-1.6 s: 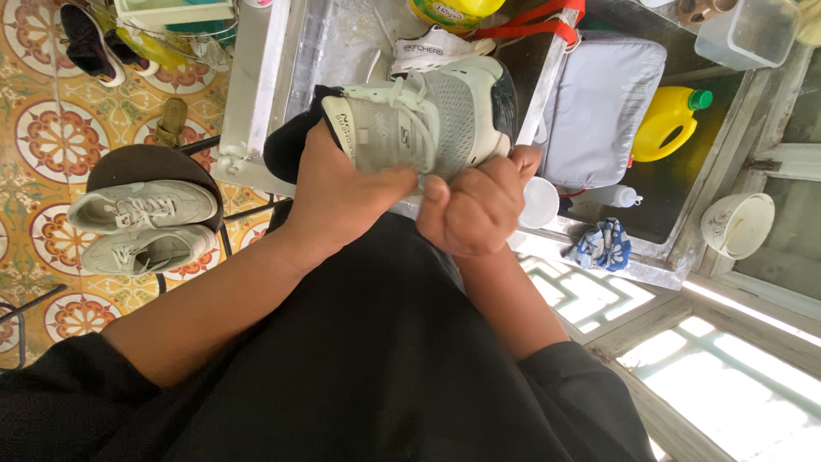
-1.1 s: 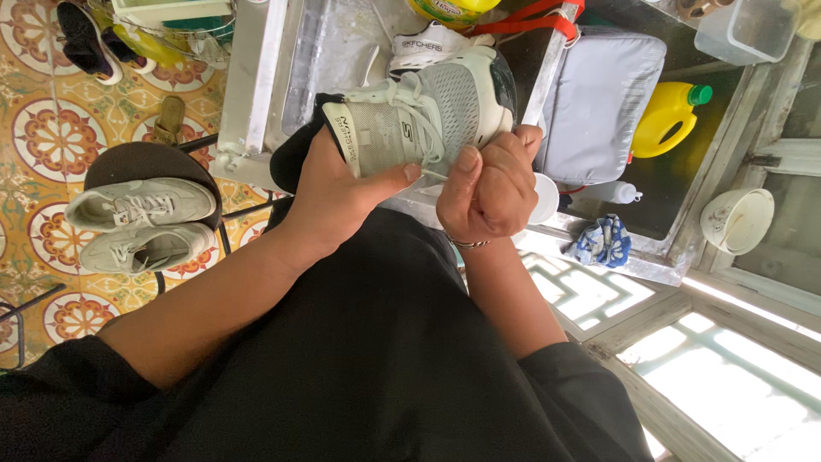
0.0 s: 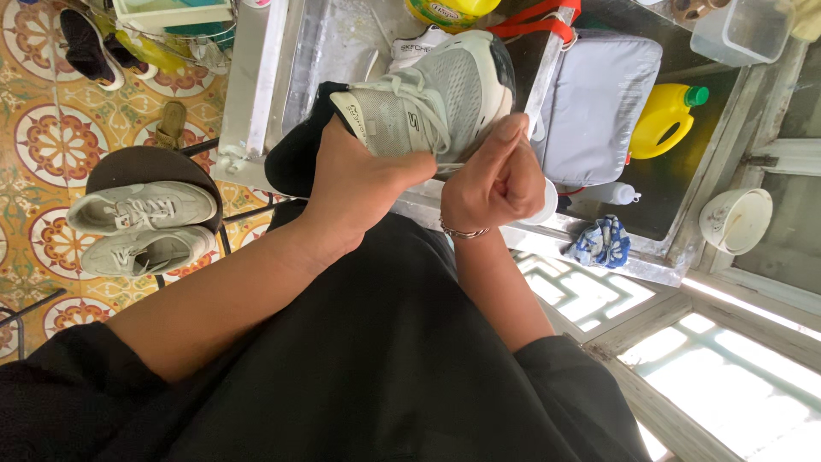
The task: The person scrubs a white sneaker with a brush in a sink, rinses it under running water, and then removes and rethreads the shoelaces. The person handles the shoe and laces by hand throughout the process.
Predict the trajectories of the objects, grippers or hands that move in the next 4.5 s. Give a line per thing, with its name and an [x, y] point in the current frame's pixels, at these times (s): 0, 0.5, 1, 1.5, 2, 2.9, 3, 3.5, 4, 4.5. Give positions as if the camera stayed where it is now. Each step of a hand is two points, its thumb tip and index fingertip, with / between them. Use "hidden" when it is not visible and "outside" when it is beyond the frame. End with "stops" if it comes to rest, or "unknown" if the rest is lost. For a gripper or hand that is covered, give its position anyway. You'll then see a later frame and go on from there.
white mesh sneaker with black trim: [410, 109] [412, 114] [404, 116] [408, 115] [392, 105] [396, 116] [397, 116] [380, 114] [279, 116] [268, 127]
white shoelace: [428, 122] [426, 129] [420, 127] [424, 126] [399, 123] [410, 133] [410, 132] [266, 114] stops
left hand: [426, 162]/[420, 136] [421, 187]/[417, 123] [418, 190]/[411, 132] [425, 182]/[411, 124] [419, 186]/[406, 138] [423, 212]/[420, 170] [423, 203]/[421, 167] [390, 169]/[383, 126] [256, 121]/[266, 114] [264, 118]/[258, 110]
right hand: [513, 123]/[494, 177] [516, 110]/[505, 168] [487, 112]/[496, 173] [488, 99]/[495, 162] [432, 168]/[444, 162] [437, 181]/[452, 182] [437, 180]/[455, 180] [484, 153]/[508, 142] [500, 156]/[489, 145] outside

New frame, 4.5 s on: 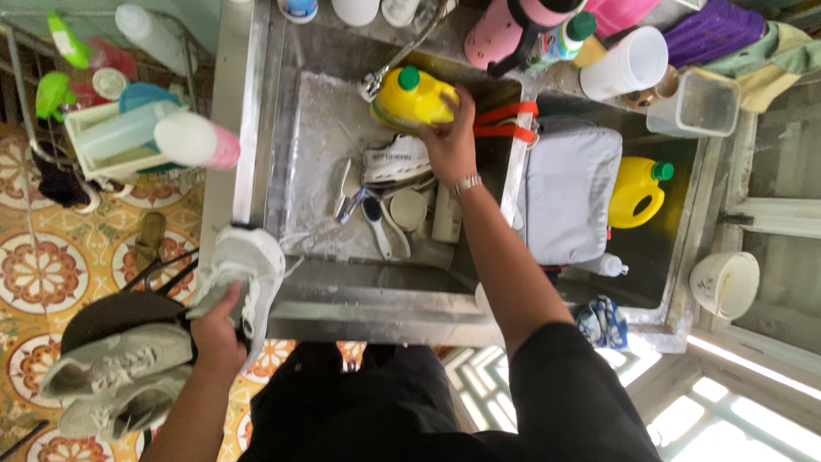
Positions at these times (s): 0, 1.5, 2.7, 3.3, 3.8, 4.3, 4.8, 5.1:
white mesh sneaker with black trim: [240, 289] [238, 271] [232, 274] [235, 281] [244, 276] [342, 300] [339, 351] [355, 360]
white sneaker with black lining: [398, 160] [398, 160] [419, 159] [395, 152] [418, 197] stops
white shoelace: [231, 280] [231, 280] [231, 280] [231, 280] [278, 284] [355, 291] [366, 327] [374, 335]
left hand: [235, 284]/[229, 271] [246, 275]/[244, 270] [240, 276]/[233, 270] [241, 277]/[225, 271] [258, 287]/[249, 260] [363, 346]/[360, 312] [376, 393]/[373, 365] [385, 415]/[375, 378]
right hand: [423, 130]/[458, 91] [356, 102]/[356, 87] [373, 182]/[382, 169] [363, 187]/[371, 172] [368, 242]/[367, 234] [393, 325]/[398, 318] [395, 389]/[417, 360] [406, 377]/[421, 369]

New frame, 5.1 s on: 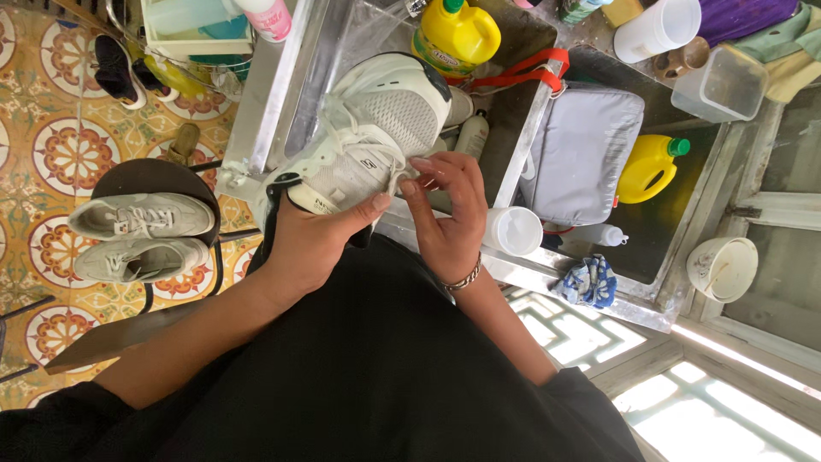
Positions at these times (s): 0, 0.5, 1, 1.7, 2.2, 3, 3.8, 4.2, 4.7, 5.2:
white mesh sneaker with black trim: [363, 144] [372, 150] [372, 159] [345, 148] [354, 145] [375, 148] [384, 148] [389, 148] stops
white shoelace: [382, 151] [384, 155] [382, 156] [376, 149] [388, 153] [397, 159] [398, 162] [404, 166] [406, 167] [399, 172]
left hand: [382, 203]/[378, 173] [377, 207]/[372, 163] [371, 198]/[378, 172] [375, 198]/[383, 184] [385, 196]/[392, 184] [387, 210]/[383, 173] [388, 207]/[385, 170] [392, 206]/[389, 169] [398, 207]/[396, 166] [384, 199]/[385, 181]
right hand: [405, 183]/[420, 166] [409, 186]/[419, 178] [394, 207]/[396, 195] [393, 192]/[400, 188] [423, 194]/[447, 212] [428, 190]/[435, 182] [419, 199]/[419, 196] [426, 190]/[429, 188] [430, 190]/[437, 186] [407, 204]/[415, 200]

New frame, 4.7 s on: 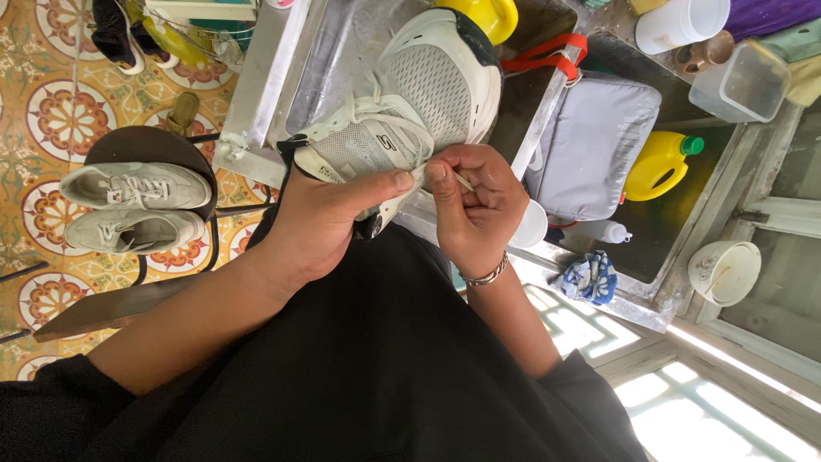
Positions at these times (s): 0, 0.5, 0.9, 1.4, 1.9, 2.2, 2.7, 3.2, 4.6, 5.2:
white mesh sneaker with black trim: [398, 118] [394, 125] [393, 129] [405, 135] [350, 127] [339, 135] [329, 138] [306, 144] [350, 123] [330, 120]
white shoelace: [410, 141] [404, 147] [400, 149] [412, 135] [455, 147] [449, 140] [353, 125] [365, 131] [348, 119] [350, 115]
left hand: [401, 180]/[401, 136] [386, 173]/[388, 154] [391, 168]/[388, 158] [406, 187]/[403, 143] [340, 176]/[341, 133] [337, 181]/[342, 142] [349, 186]/[358, 156] [345, 173]/[352, 160] [333, 149]/[348, 136] [339, 138]/[347, 127]
right hand: [435, 166]/[442, 163] [410, 179]/[419, 176] [412, 177]/[421, 176] [580, 131]/[572, 136] [512, 111]/[507, 118] [504, 104]/[508, 97] [368, 150]/[374, 143] [391, 153]/[399, 173] [307, 200]/[271, 188] [373, 135]/[384, 130]

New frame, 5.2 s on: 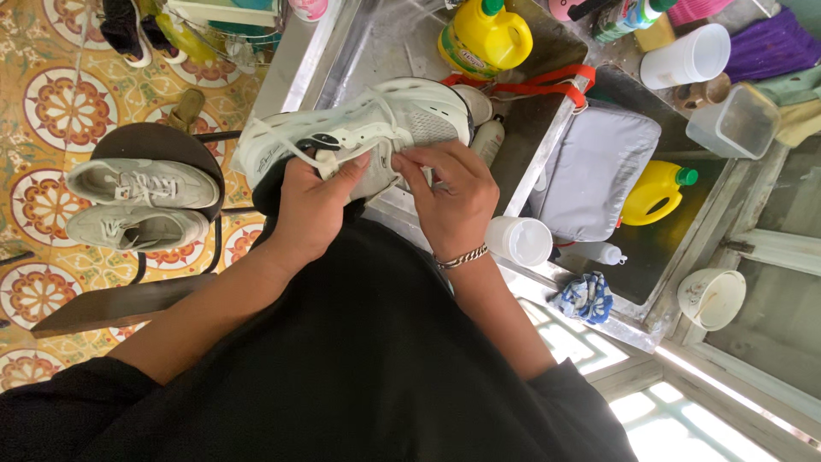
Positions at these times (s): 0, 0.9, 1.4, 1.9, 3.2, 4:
white mesh sneaker with black trim: [357, 139] [327, 139] [350, 134] [358, 124] [328, 153] [341, 145]
white shoelace: [378, 136] [376, 145] [376, 158] [380, 165] [386, 186] [460, 194]
left hand: [364, 157]/[372, 146] [355, 153]/[359, 143] [339, 134]/[342, 118] [342, 112]/[344, 96] [340, 133]/[310, 125] [348, 133]/[329, 127]
right hand: [399, 157]/[410, 152] [374, 171]/[392, 167] [411, 193]/[397, 212] [408, 220]/[410, 230] [437, 256]/[438, 264] [594, 234]/[583, 233]

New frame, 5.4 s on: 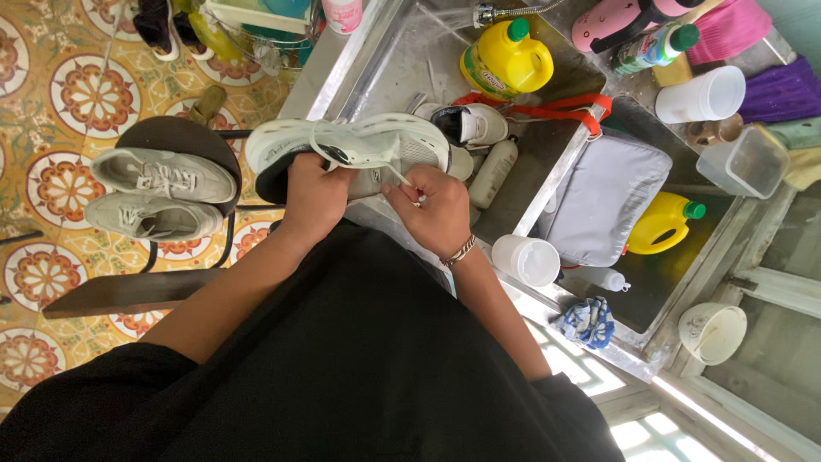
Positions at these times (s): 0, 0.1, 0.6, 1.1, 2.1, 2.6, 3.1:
white mesh sneaker with black trim: [349, 154] [349, 154] [343, 181] [361, 189] [391, 161] [397, 156] [381, 142]
white shoelace: [391, 169] [391, 169] [372, 179] [381, 178] [428, 168] [448, 160] [465, 164]
left hand: [357, 156]/[357, 148] [357, 154]/[354, 150] [364, 186]/[345, 173] [370, 194]/[363, 186] [388, 157]/[386, 151] [387, 146]/[386, 140] [361, 143]/[362, 138]
right hand: [390, 191]/[419, 204] [390, 188]/[414, 197] [378, 181]/[382, 193] [390, 201]/[404, 205] [441, 175]/[454, 195] [503, 151]/[483, 185] [573, 166]/[540, 190]

